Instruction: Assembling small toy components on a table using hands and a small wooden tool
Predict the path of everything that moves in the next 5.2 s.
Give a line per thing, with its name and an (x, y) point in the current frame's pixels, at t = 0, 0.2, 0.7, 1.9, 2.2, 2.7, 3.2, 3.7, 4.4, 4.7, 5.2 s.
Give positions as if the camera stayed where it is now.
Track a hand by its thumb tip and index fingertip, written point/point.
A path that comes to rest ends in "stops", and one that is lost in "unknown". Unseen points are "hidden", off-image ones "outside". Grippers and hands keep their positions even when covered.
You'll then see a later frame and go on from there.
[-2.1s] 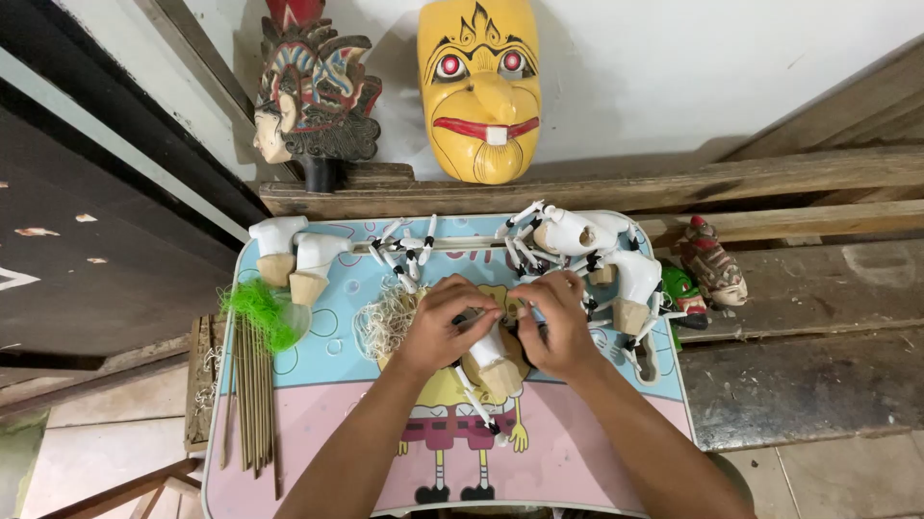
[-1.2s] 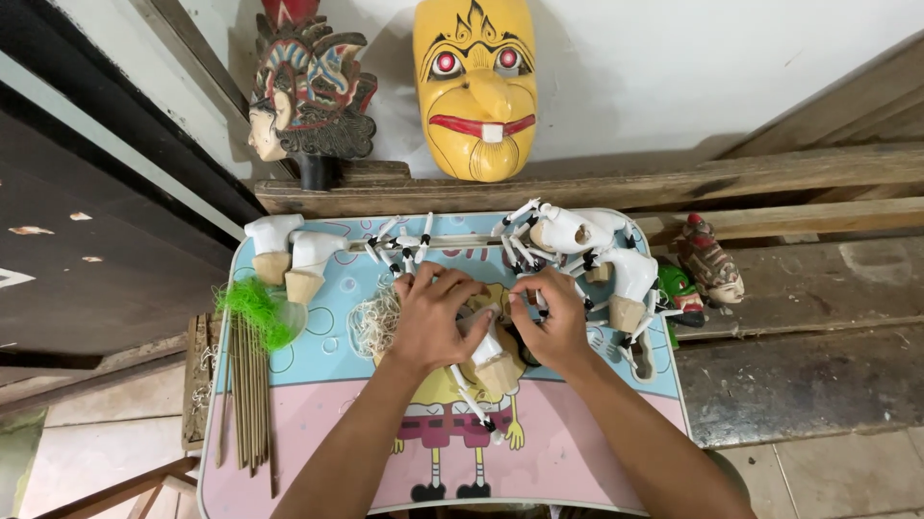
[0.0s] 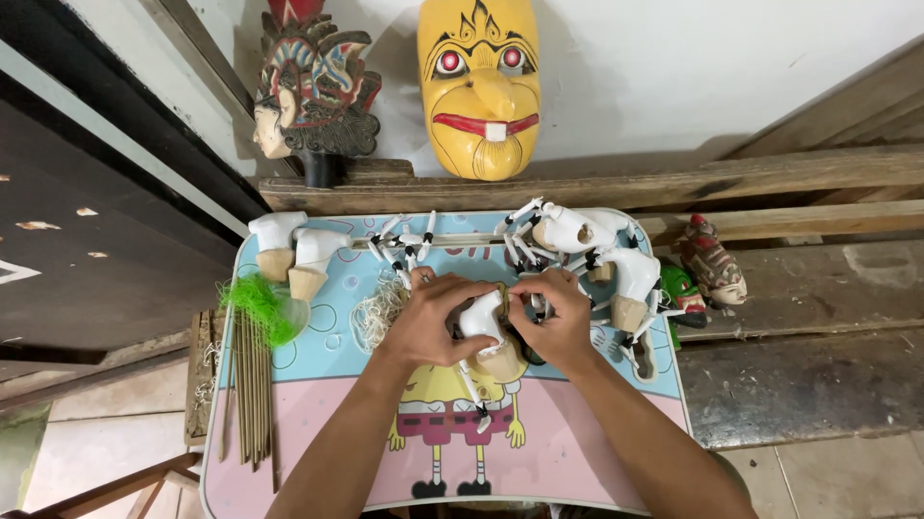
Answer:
white puppet torso with wooden base and attached arm: (488, 334) (489, 335) (489, 335) (474, 333) (470, 321) (475, 309) stops
left hand: (497, 347)/(494, 290) (499, 346)/(494, 290) (498, 348)/(496, 289) (498, 305)/(497, 294) (478, 288)/(481, 288) (448, 269)/(451, 273) (460, 272)/(466, 275) stops
right hand: (513, 295)/(511, 293) (510, 294)/(511, 294) (512, 290)/(512, 293) (500, 304)/(498, 303) (507, 298)/(505, 294) (508, 299)/(508, 288) (497, 301)/(513, 287) (513, 292)/(511, 283) (531, 282)/(526, 279) (534, 285)/(527, 282) (532, 289)/(527, 288)

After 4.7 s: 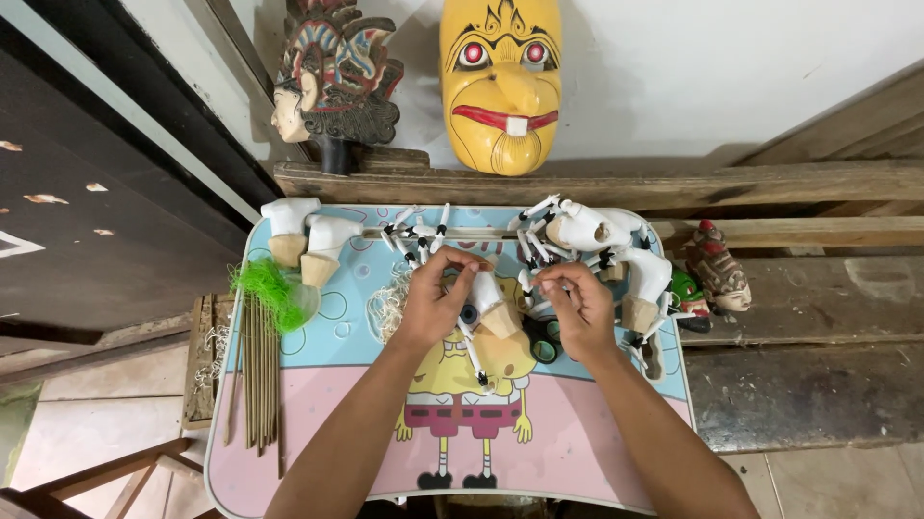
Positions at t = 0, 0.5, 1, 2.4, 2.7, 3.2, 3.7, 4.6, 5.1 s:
left hand: (477, 266)/(480, 268) (479, 266)/(482, 269) (471, 264)/(478, 268) (466, 262)/(475, 269) (468, 262)/(475, 268) (470, 262)/(475, 268) (468, 260)/(474, 265) (478, 267)/(476, 274) (472, 273)/(467, 283)
right hand: (548, 281)/(542, 278) (547, 285)/(542, 284) (555, 288)/(545, 289) (571, 327)/(556, 306) (570, 327)/(555, 310) (517, 296)/(523, 290) (522, 291)/(529, 282) (531, 290)/(545, 262) (516, 298)/(523, 271)

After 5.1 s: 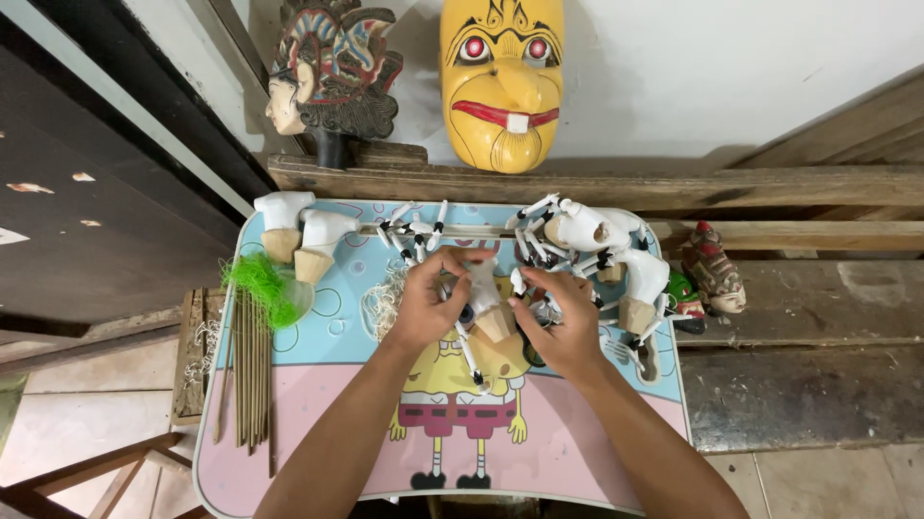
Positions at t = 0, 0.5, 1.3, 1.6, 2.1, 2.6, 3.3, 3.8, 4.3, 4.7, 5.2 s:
left hand: (471, 272)/(465, 282) (478, 280)/(470, 287) (485, 286)/(481, 291) (492, 284)/(486, 285) (501, 287)/(496, 289) stops
right hand: (515, 298)/(523, 271) (515, 299)/(522, 270) (511, 301)/(515, 272) (506, 299)/(512, 274) (504, 298)/(513, 271) (554, 311)/(543, 306) (564, 279)/(562, 269) (533, 291)/(526, 285) (577, 269)/(570, 263) (534, 283)/(532, 276) (514, 295)/(516, 281)

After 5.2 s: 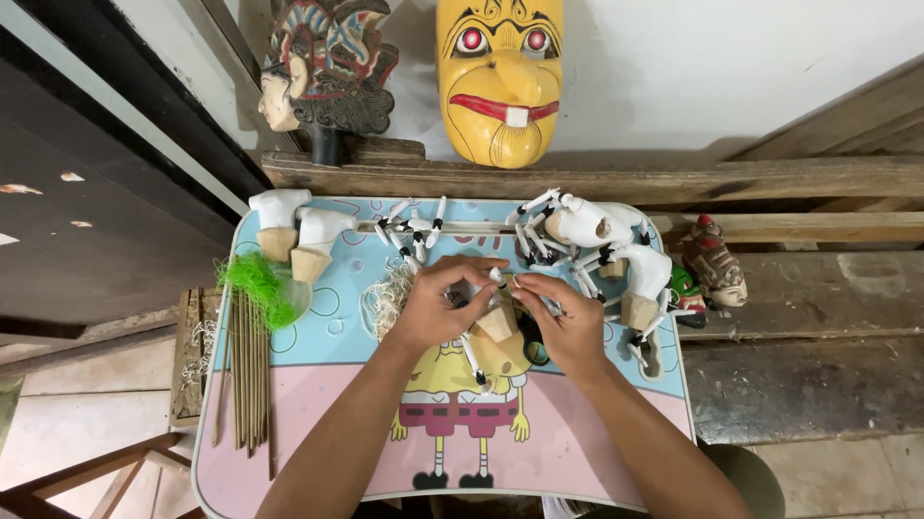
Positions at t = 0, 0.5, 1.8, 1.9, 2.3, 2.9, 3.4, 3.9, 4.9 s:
right hand: (515, 293)/(517, 278) (505, 293)/(504, 290) (519, 290)/(517, 285) (518, 290)/(518, 285) (523, 289)/(528, 285) (530, 282)/(534, 270) (529, 283)/(524, 275) (516, 290)/(514, 281) (514, 284)/(509, 284)

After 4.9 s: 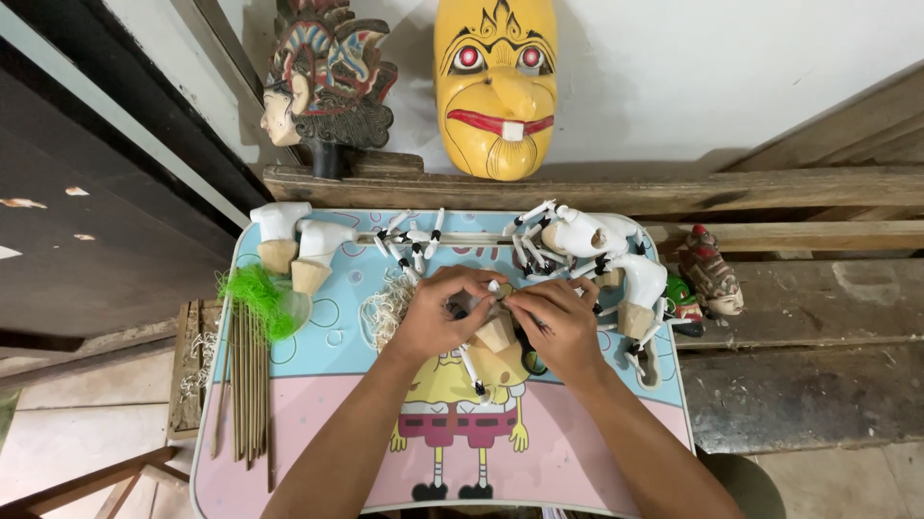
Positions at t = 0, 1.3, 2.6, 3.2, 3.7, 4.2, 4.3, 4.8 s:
right hand: (512, 294)/(506, 294) (516, 307)/(511, 311) (524, 305)/(530, 311) (519, 302)/(527, 312) (510, 306)/(522, 304) (515, 306)/(519, 300) (523, 301)/(523, 303) (559, 300)/(548, 292)

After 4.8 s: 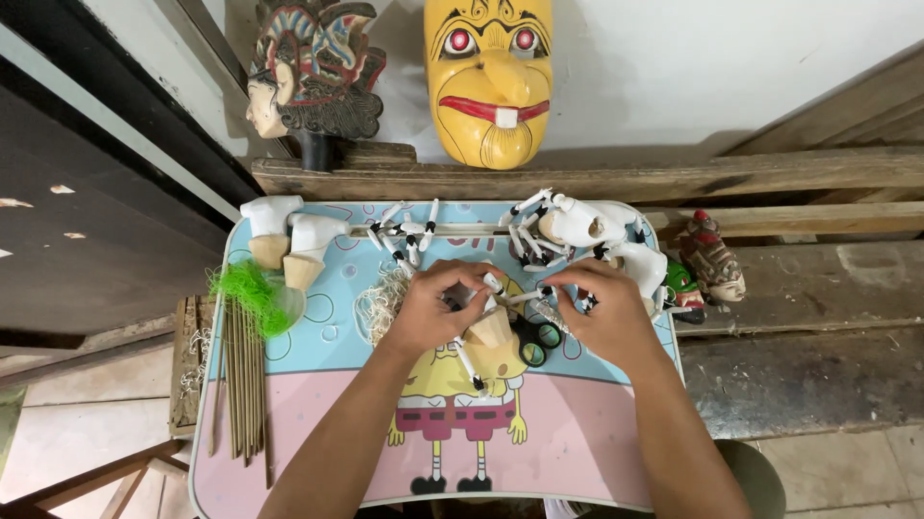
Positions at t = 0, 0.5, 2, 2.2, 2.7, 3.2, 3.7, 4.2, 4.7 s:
right hand: (557, 291)/(545, 283) (553, 297)/(545, 291) (536, 289)/(535, 257) (531, 293)/(529, 262) (527, 290)/(522, 277) (526, 300)/(525, 290) (529, 309)/(527, 287) (560, 295)/(550, 280) (556, 311)/(548, 303)

